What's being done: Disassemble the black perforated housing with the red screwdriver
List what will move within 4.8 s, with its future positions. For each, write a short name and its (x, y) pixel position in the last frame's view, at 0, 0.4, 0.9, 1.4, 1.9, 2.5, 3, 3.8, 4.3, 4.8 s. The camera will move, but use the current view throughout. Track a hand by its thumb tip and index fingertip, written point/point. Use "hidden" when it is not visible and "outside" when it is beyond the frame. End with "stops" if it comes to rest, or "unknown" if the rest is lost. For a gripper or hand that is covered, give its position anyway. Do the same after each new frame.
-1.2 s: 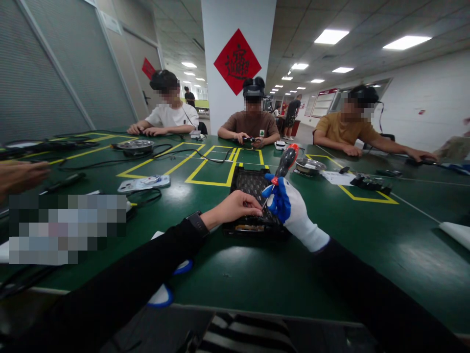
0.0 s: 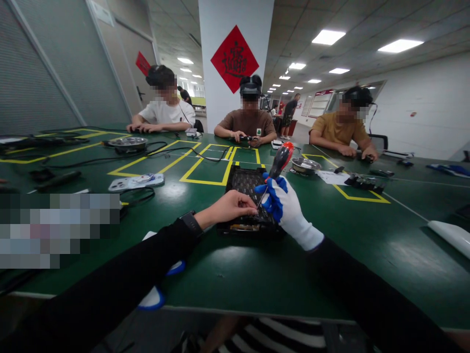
left hand: (258, 213)/(257, 213) (257, 211)/(258, 212) (258, 211)/(259, 212) (257, 214)/(258, 214) (254, 211)/(257, 213) (254, 206)/(256, 210) (252, 205)/(255, 208) (254, 203)/(254, 208) stops

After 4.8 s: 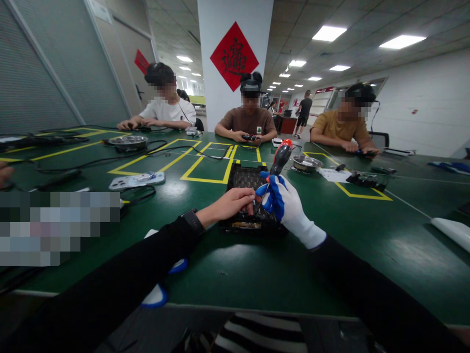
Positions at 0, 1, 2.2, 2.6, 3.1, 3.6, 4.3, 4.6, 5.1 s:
red and black screwdriver: (277, 168) (282, 169) (290, 190) (286, 189) (277, 186) stops
left hand: (255, 198)/(258, 205) (255, 204)/(258, 204) (255, 211)/(259, 206) (249, 205)/(260, 192) (250, 204)/(259, 183) (256, 205)/(254, 205) (254, 199)/(251, 203) (255, 202)/(253, 204) (258, 199)/(254, 204)
right hand: (276, 177)/(265, 175) (281, 176)/(271, 173) (286, 184)/(290, 195) (272, 186)/(274, 179) (259, 202)/(257, 204) (263, 199)/(260, 203) (262, 196)/(261, 199) (260, 199)/(261, 201) (265, 198)/(264, 200)

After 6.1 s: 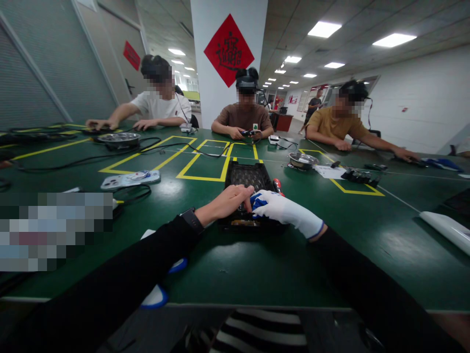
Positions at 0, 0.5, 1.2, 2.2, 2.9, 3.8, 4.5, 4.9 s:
red and black screwdriver: (278, 186) (278, 186) (284, 194) (292, 157) (289, 163) (287, 142) (282, 157) (283, 157)
left hand: (253, 188)/(252, 211) (254, 188)/(252, 213) (254, 188)/(255, 212) (260, 179)/(262, 193) (223, 156)/(230, 171) (267, 196)/(254, 200) (264, 201)/(256, 205) (264, 201)/(257, 208)
right hand: (255, 213)/(253, 209) (256, 210)/(255, 202) (277, 191)/(284, 189) (294, 159)/(285, 159) (288, 167)/(274, 163) (279, 167)/(272, 160) (277, 169)/(265, 165) (275, 170)/(267, 168)

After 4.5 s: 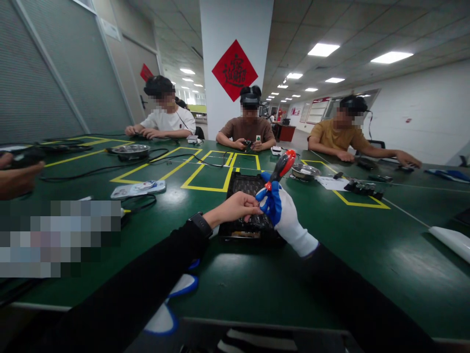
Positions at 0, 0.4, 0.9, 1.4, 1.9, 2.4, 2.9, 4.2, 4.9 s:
right hand: (275, 183)/(264, 179) (273, 183)/(266, 182) (275, 183)/(268, 186) (277, 183)/(269, 185) (273, 184)/(264, 184) (273, 185)/(264, 187) (271, 185)/(267, 190) (272, 185)/(267, 187) (272, 186)/(271, 189)

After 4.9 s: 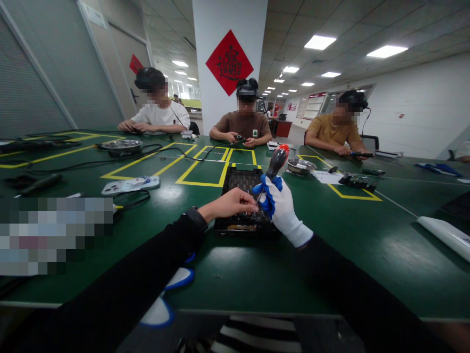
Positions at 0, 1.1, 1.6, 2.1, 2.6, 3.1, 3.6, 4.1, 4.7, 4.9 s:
red and black screwdriver: (272, 171) (271, 171) (290, 177) (278, 201) hidden hidden hidden hidden hidden hidden
left hand: (258, 211)/(255, 214) (257, 211)/(256, 213) (242, 176)/(245, 188) (234, 175)/(237, 191) (228, 178)/(232, 191) (239, 184)/(239, 190) (253, 194)/(253, 196) (252, 192)/(251, 194) stops
right hand: (267, 178)/(267, 182) (271, 177)/(265, 180) (290, 172)/(284, 179) (275, 191)/(283, 199) (242, 186)/(240, 182) (245, 180)/(244, 181) (260, 189)/(255, 187) (261, 187)/(265, 186) (256, 193)/(256, 193) (257, 194)/(257, 195)

